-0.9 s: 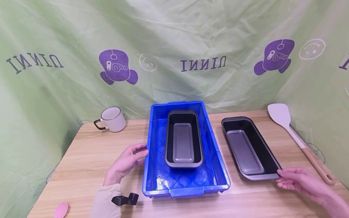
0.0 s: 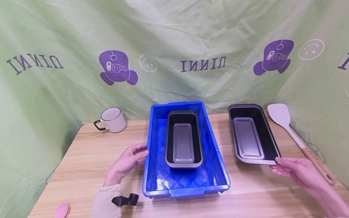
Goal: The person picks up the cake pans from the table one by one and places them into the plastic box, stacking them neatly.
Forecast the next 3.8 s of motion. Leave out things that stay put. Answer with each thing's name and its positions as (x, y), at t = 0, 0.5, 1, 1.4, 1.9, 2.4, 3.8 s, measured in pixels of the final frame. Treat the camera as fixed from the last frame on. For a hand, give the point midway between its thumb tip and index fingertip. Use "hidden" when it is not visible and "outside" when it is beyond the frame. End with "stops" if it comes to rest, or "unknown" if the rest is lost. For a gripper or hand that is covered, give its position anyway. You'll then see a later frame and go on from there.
dark metal loaf cake pan: (253, 134) (241, 124) (228, 115) (219, 114) (205, 118) (191, 126) hidden
right hand: (279, 164) (264, 153) (251, 144) (243, 143) (227, 144) (214, 147) unknown

